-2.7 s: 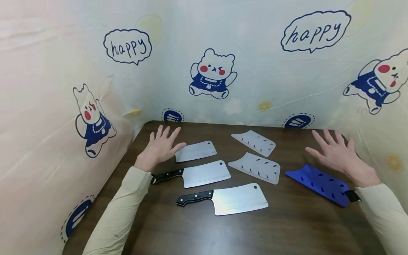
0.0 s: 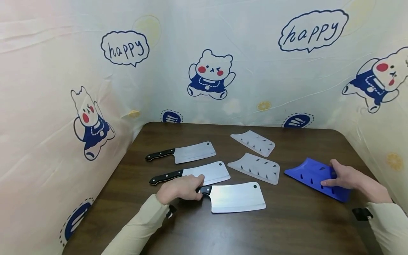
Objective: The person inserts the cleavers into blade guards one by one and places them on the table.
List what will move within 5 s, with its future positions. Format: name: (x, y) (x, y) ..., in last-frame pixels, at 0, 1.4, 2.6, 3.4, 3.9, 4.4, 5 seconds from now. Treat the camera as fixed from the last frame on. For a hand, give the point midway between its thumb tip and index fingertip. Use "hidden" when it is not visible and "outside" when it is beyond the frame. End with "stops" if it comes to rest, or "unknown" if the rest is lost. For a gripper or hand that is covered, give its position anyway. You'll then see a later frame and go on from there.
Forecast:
steel cleaver with black handle: (227, 198) (225, 156) (227, 142) (225, 142) (226, 144) (226, 154) (227, 171)
blue plastic blade guard: (320, 178) (319, 155) (293, 149) (293, 149) (292, 149) (293, 153) (293, 161)
left hand: (195, 194) (195, 159) (197, 148) (195, 149) (197, 152) (197, 160) (197, 171)
right hand: (322, 176) (328, 143) (308, 132) (305, 133) (304, 132) (306, 132) (301, 138)

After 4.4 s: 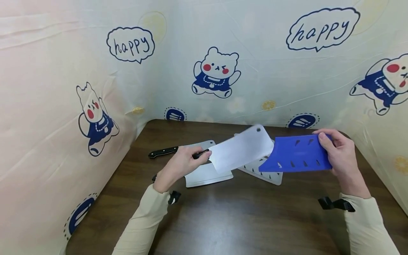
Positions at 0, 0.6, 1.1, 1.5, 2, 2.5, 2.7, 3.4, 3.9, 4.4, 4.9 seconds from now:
steel cleaver with black handle: (230, 153) (231, 170) (234, 169) (235, 170) (231, 172) (242, 174) (242, 173) (244, 178) (247, 178) (246, 181) (248, 190)
blue plastic blade guard: (300, 154) (298, 162) (294, 160) (295, 163) (281, 167) (267, 172) (266, 172) (261, 177) (265, 177) (265, 181) (264, 190)
left hand: (201, 159) (201, 170) (205, 168) (207, 169) (205, 171) (215, 171) (215, 171) (219, 174) (225, 175) (222, 179) (225, 188)
right hand: (313, 133) (307, 139) (304, 137) (304, 141) (290, 146) (277, 151) (276, 151) (272, 157) (273, 159) (273, 168) (272, 177)

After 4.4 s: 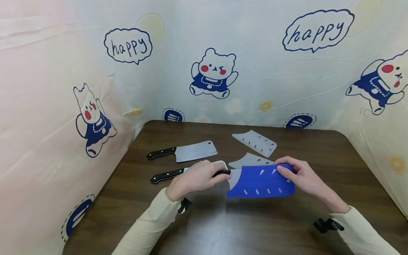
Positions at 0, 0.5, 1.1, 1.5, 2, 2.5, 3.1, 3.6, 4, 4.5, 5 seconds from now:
steel cleaver with black handle: (244, 181) (245, 190) (247, 198) (249, 203) (249, 205) (265, 204) stops
blue plastic blade guard: (263, 181) (262, 189) (262, 199) (264, 203) (265, 208) (281, 207) stops
translucent white blade guard: (256, 161) (256, 161) (256, 161) (256, 161) (256, 161) (256, 161) (256, 161) (256, 161) (256, 161) (260, 170) (258, 169)
left hand: (220, 179) (222, 188) (225, 194) (225, 197) (222, 197) (217, 187) (199, 171) (184, 166) (176, 169) (172, 174) (171, 171)
right hand: (270, 167) (269, 176) (268, 187) (269, 191) (271, 194) (280, 192) (277, 176) (270, 169) (266, 168) stops

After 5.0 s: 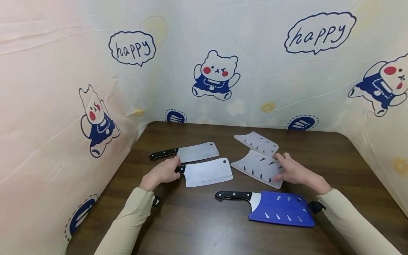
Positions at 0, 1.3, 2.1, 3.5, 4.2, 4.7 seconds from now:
steel cleaver with black handle: (199, 173) (213, 148) (217, 147) (226, 172) (235, 172) (235, 172)
translucent white blade guard: (260, 168) (278, 151) (279, 152) (276, 161) (265, 168) (254, 170)
left hand: (173, 171) (190, 152) (194, 153) (204, 171) (215, 171) (214, 171)
right hand: (266, 169) (292, 139) (293, 139) (287, 142) (277, 150) (263, 152)

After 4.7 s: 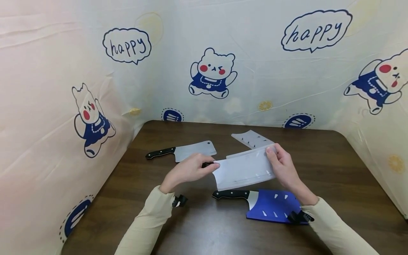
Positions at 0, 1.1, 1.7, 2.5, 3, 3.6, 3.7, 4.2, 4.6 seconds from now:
steel cleaver with black handle: (233, 171) (202, 173) stops
translucent white blade guard: (251, 169) (215, 173) stops
left hand: (211, 170) (184, 169) (184, 165) (175, 150) (164, 151) (162, 153) stops
right hand: (261, 151) (224, 165) (225, 163) (248, 151) (260, 146) stops

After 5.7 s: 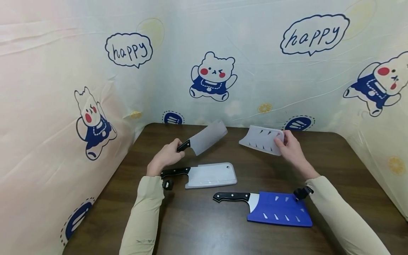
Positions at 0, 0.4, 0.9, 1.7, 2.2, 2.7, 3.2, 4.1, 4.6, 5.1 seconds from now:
steel cleaver with black handle: (200, 142) (207, 132) (216, 130) (218, 136) (219, 136) (220, 137) (227, 145) (220, 137) (228, 146) (228, 161)
translucent white blade guard: (263, 140) (270, 135) (280, 134) (281, 135) (282, 135) (282, 135) (275, 137) (281, 136) (288, 137) (286, 144)
left hand: (177, 150) (185, 143) (189, 143) (191, 146) (191, 147) (192, 148) (199, 152) (193, 148) (198, 156) (201, 165)
right hand: (272, 136) (282, 132) (297, 124) (301, 123) (301, 123) (301, 122) (295, 124) (301, 123) (310, 122) (305, 125)

